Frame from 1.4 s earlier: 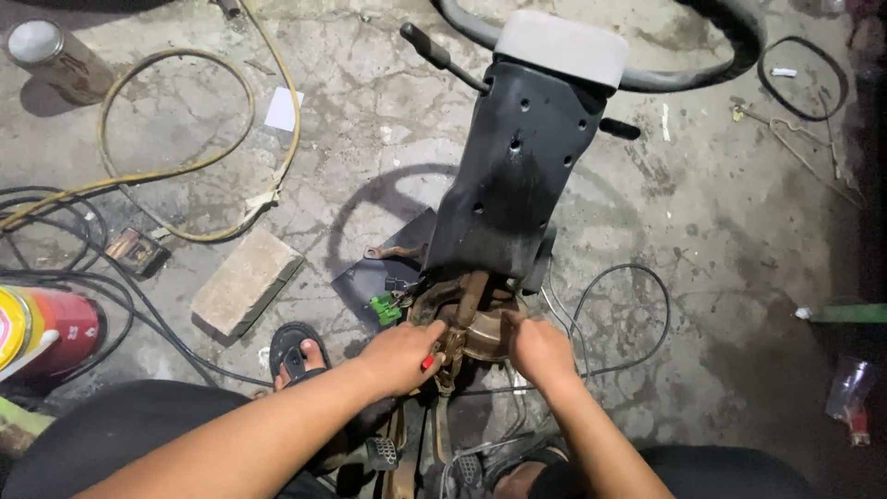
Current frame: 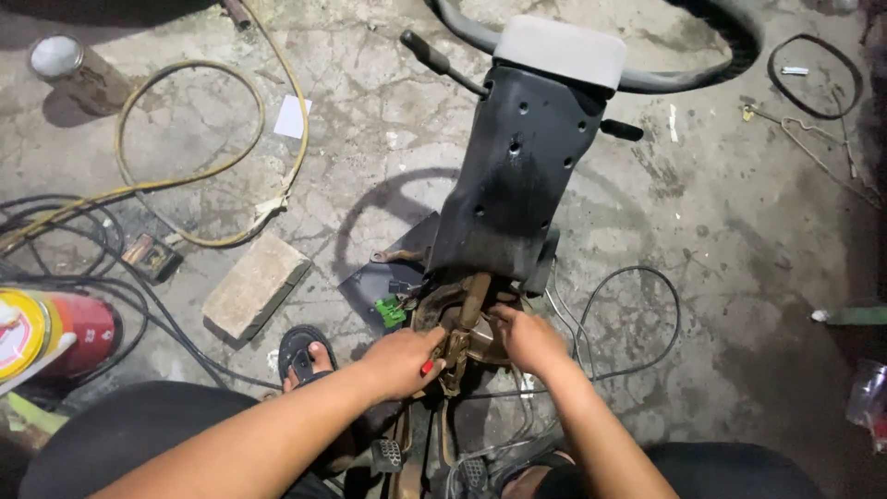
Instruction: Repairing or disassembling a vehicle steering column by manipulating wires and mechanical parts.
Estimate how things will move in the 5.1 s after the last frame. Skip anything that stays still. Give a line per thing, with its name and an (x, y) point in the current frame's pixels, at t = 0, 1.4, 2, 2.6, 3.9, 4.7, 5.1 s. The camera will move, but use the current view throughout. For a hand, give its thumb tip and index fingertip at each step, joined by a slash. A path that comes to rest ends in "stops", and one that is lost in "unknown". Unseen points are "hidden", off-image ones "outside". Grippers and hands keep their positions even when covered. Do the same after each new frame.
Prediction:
small red-handled tool: (427, 367) (434, 368) (437, 359) (445, 368) (485, 347) hidden hidden
left hand: (441, 368)/(437, 344) (445, 369)/(445, 332) (412, 354)/(448, 309) (420, 357)/(451, 334) (501, 337)/(489, 323) (490, 352)/(485, 336) (474, 338)/(487, 325)
right hand: (501, 326)/(492, 312) (510, 372)/(491, 324) (517, 354)/(513, 325) (493, 349)/(494, 327) (519, 359)/(513, 330) (522, 352)/(521, 332) (523, 352)/(522, 331)

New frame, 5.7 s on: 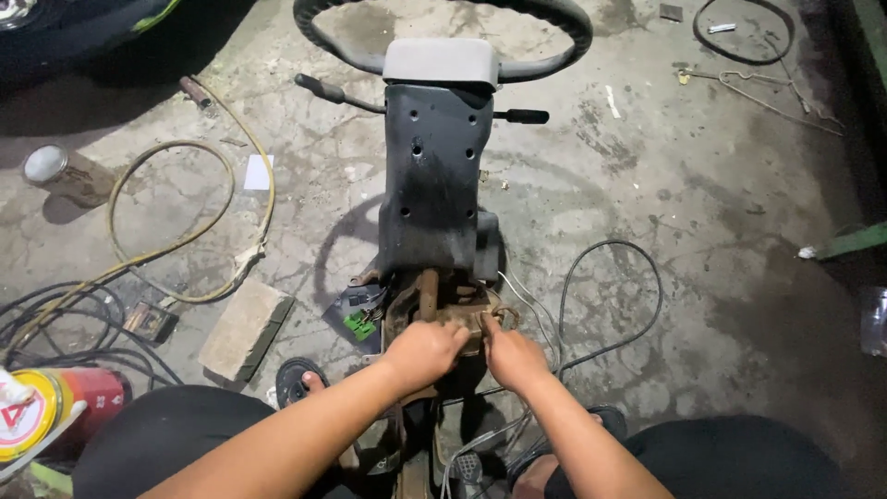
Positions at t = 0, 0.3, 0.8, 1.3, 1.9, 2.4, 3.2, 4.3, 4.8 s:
small red-handled tool: hidden hidden hidden hidden hidden (380, 351) (382, 348) (399, 352) (401, 349)
left hand: (452, 347)/(462, 331) (457, 383)/(456, 361) (413, 394)/(423, 368) (388, 375)/(403, 342) (393, 362)/(394, 332) (400, 340)/(388, 327) (406, 330)/(392, 311) (420, 341)/(409, 315) (419, 339)/(409, 312)
right hand: (487, 343)/(487, 321) (486, 335)/(484, 317) (463, 349)/(449, 329) (441, 355)/(441, 341) (447, 352)/(417, 325) (464, 302)/(437, 274) (435, 332)/(435, 323) (432, 332)/(447, 321) (430, 331)/(435, 327)

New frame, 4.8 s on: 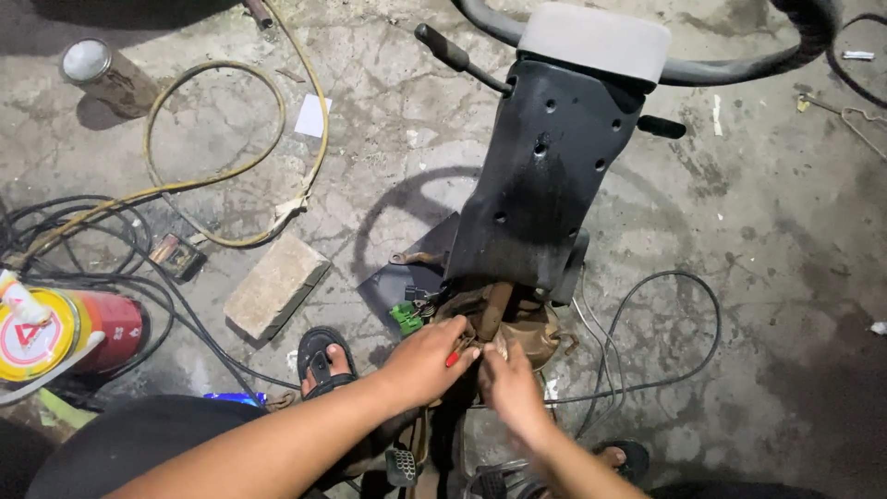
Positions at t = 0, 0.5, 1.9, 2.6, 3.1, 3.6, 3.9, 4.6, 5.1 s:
left hand: (476, 355)/(465, 318) (467, 362)/(465, 325) (444, 348)/(446, 320) (448, 352)/(447, 327) (439, 358)/(454, 319) (446, 363)/(462, 320) (448, 352)/(448, 321) (450, 363)/(451, 331) (451, 363)/(452, 332)
right hand: (487, 346)/(488, 338) (479, 358)/(477, 354) (499, 345)/(519, 346) (488, 342)/(506, 341) (493, 344)/(509, 341) (487, 345)/(510, 326) (502, 343)/(529, 346) (503, 304)/(527, 326) (488, 337)/(512, 338)

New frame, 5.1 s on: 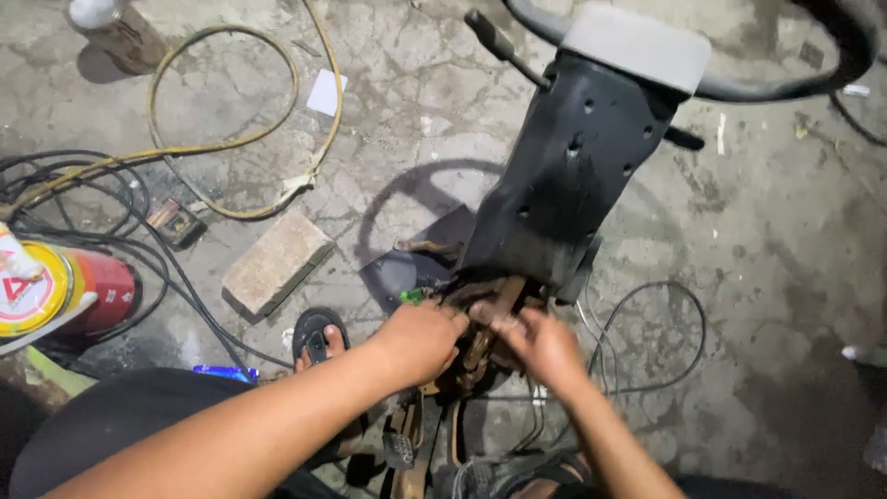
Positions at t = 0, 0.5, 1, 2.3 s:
right hand: (494, 327)/(515, 330) (505, 328)/(524, 334) (511, 318)/(531, 327) (481, 327)/(507, 344)

